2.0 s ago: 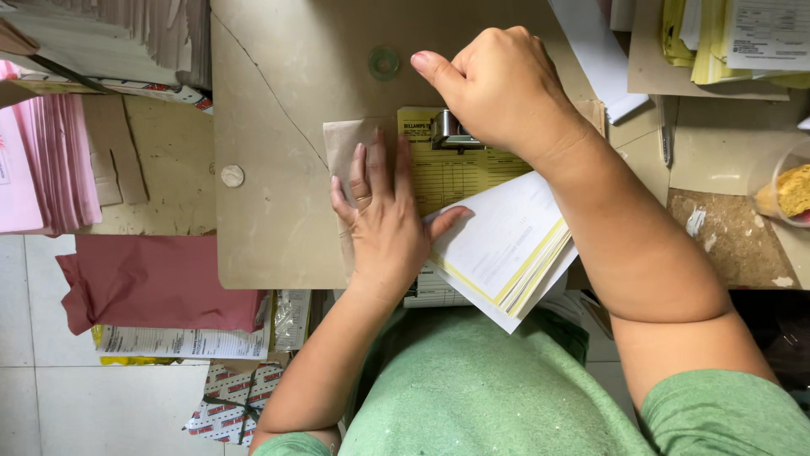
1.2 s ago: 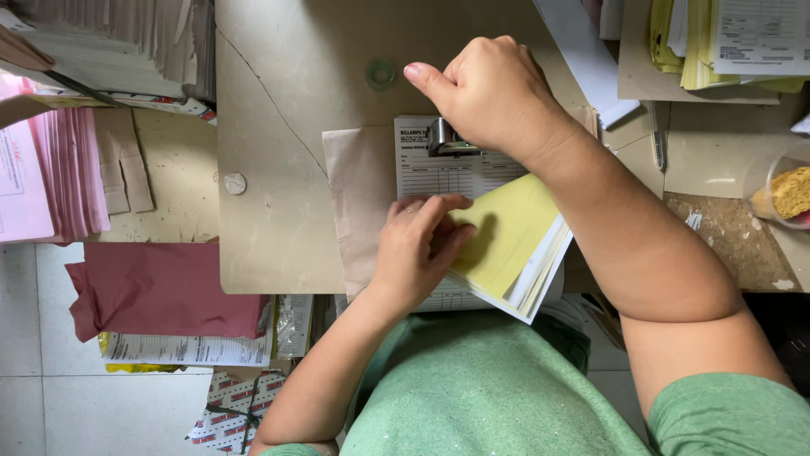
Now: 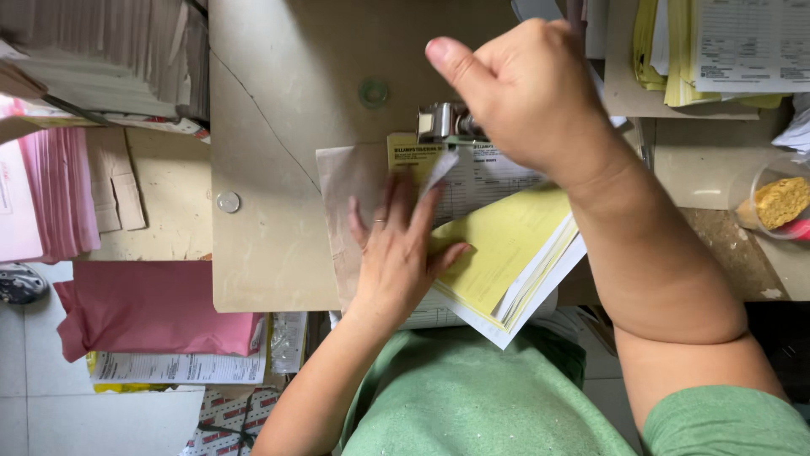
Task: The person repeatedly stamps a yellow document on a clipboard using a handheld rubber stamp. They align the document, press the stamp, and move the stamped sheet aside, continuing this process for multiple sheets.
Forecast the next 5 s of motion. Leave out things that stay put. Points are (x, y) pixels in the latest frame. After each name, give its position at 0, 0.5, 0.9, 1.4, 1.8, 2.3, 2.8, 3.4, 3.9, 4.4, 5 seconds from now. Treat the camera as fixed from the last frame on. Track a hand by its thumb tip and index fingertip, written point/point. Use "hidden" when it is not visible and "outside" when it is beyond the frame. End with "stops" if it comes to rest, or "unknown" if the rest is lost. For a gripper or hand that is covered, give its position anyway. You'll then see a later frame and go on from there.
metal numbering stamp: (451, 123) (444, 157) (442, 160) (447, 157) (443, 157) (452, 124) (445, 157) (450, 141) (449, 157) stops
left hand: (469, 247)/(437, 185) (456, 243)/(435, 245) (456, 226)/(401, 170) (495, 309)/(469, 258) (473, 247)/(395, 172) (470, 246)/(405, 177) (483, 304)/(470, 261) (461, 236)/(419, 177) (465, 242)/(439, 215) (466, 238)/(411, 178) (460, 240)/(440, 223)
right hand: (433, 41)/(513, 105) (408, 89)/(479, 124) (410, 103)/(465, 140) (414, 94)/(482, 126) (410, 93)/(474, 134) (433, 40)/(515, 105) (413, 93)/(477, 130) (424, 69)/(498, 116) (413, 91)/(479, 125) (418, 88)/(482, 124) (413, 94)/(479, 124)

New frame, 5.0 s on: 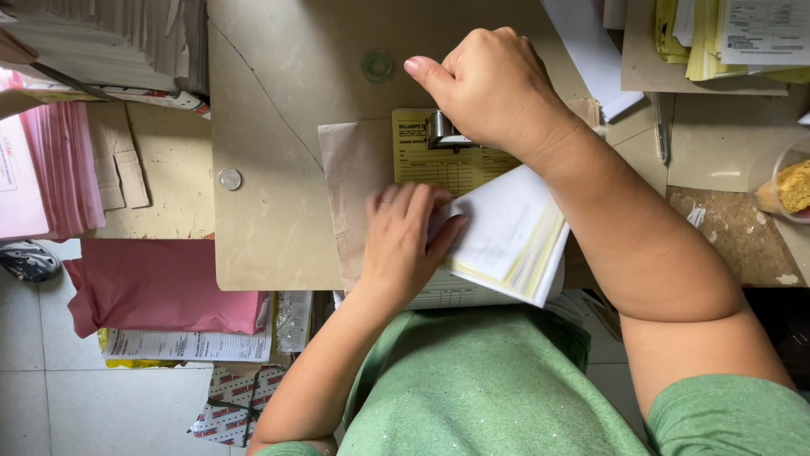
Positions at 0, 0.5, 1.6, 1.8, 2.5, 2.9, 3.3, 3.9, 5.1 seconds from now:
metal numbering stamp: (447, 130) (446, 138) (452, 133) (460, 95) (447, 131) (460, 102) (448, 129) (451, 117) (465, 94)
left hand: (461, 217)/(441, 199) (465, 218)/(401, 147) (472, 226)/(401, 152) (493, 267)/(472, 222) (468, 218)/(398, 146) (478, 236)/(477, 200) (471, 226)/(457, 205) (469, 219)/(422, 156) (478, 249)/(469, 198)
right hand: (414, 61)/(482, 93) (415, 67)/(475, 105) (421, 59)/(486, 99) (426, 17)/(500, 74) (413, 66)/(471, 106) (432, 21)/(502, 72) (415, 57)/(487, 86) (424, 37)/(495, 87) (439, 15)/(519, 57)

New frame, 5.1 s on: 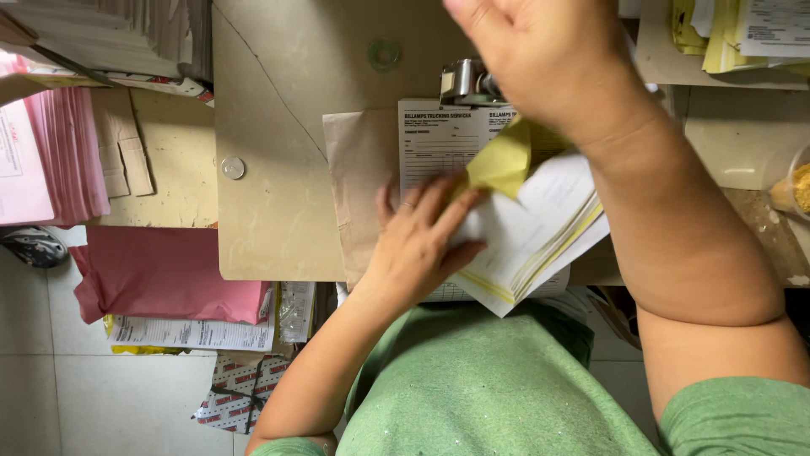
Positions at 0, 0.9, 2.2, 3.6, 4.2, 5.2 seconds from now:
metal numbering stamp: (472, 84) (449, 123) (475, 82) (468, 95) (452, 121) (470, 83)
left hand: (482, 242)/(473, 191) (475, 212)/(401, 133) (480, 218)/(459, 171) (475, 213)/(413, 145) (495, 280)/(497, 247) (469, 223)/(464, 185)
right hand: (448, 1)/(529, 45) (420, 52)/(479, 92) outside/(531, 39) (453, 2)/(532, 56) (427, 46)/(491, 88) outside/(524, 62)

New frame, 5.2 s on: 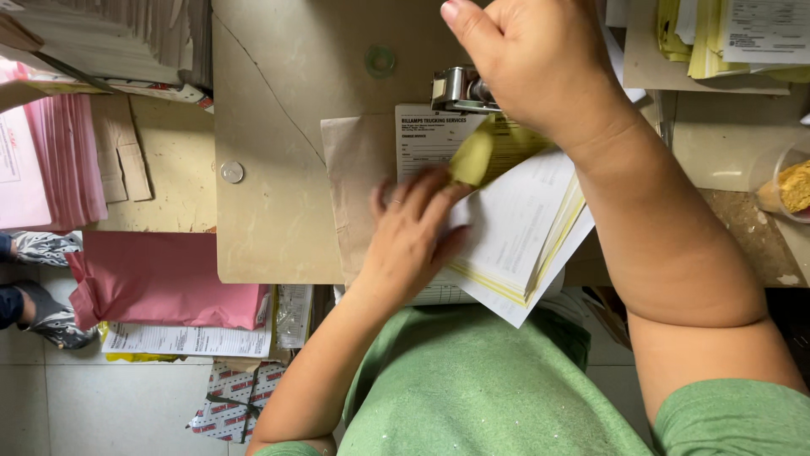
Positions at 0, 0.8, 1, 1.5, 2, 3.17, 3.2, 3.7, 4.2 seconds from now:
metal numbering stamp: (462, 90) (443, 127) (445, 127) (443, 135) (456, 103) (451, 104) (450, 110) (439, 128) (460, 101)
left hand: (464, 226)/(458, 189) (489, 271)/(465, 246) (474, 227)/(437, 195) (473, 235)/(397, 145) (474, 245)/(466, 195) (462, 224)/(459, 199) (463, 228)/(460, 202) (466, 230)/(394, 152) (453, 251)/(463, 206)
right hand: (445, 9)/(512, 69) (416, 58)/(480, 83) (419, 57)/(482, 88) (420, 62)/(472, 101) (438, 18)/(507, 66) (430, 18)/(500, 61) (425, 28)/(495, 70) (423, 58)/(479, 95) (439, 14)/(507, 68)

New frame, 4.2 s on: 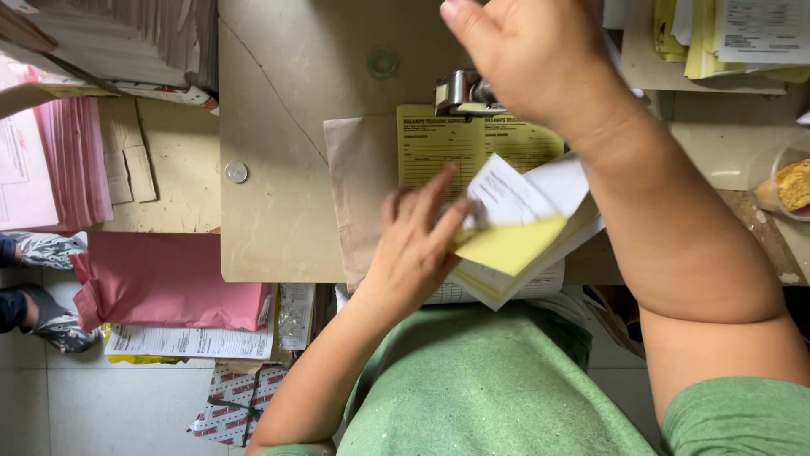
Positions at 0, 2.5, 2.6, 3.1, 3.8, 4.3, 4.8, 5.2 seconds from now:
metal numbering stamp: (466, 95) hidden (460, 118) (454, 122) (462, 121) (450, 122) (467, 96) (454, 120)
left hand: (457, 245)/(468, 199) (476, 230)/(467, 183) (477, 231)/(472, 181) (479, 233)/(401, 142) (436, 218)/(447, 164) (478, 239)/(399, 140) (455, 232)/(465, 210) (477, 248)/(449, 225)

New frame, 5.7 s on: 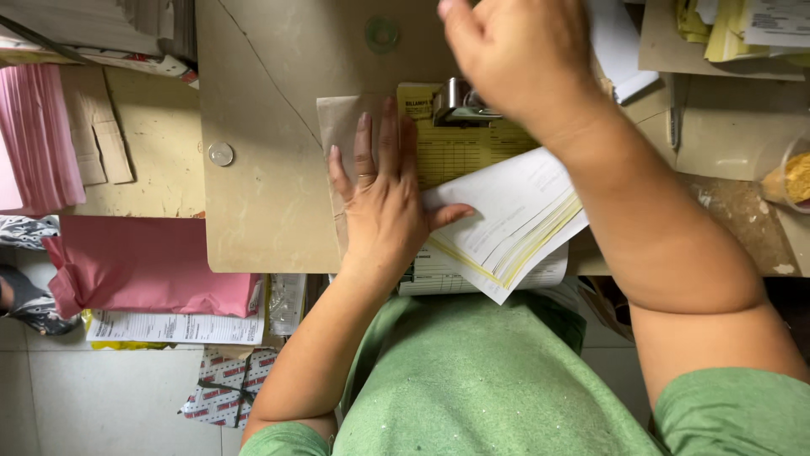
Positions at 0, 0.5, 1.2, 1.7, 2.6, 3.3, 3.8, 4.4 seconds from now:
metal numbering stamp: (463, 103) (469, 104) (461, 105) (469, 80) (461, 94) (457, 104) stops
left hand: (479, 211)/(408, 119) (474, 253)/(478, 208) (484, 212)/(407, 122) (477, 219)/(474, 182) (478, 217)/(406, 128) (471, 194)/(437, 179) (477, 199)/(408, 123) (500, 271)/(475, 197)
right hand: (452, 9)/(496, 58) (431, 38)/(502, 68) (436, 37)/(500, 80) outside/(517, 56) (444, 31)/(516, 56) (437, 40)/(501, 65) (436, 46)/(485, 85) (435, 33)/(499, 66)

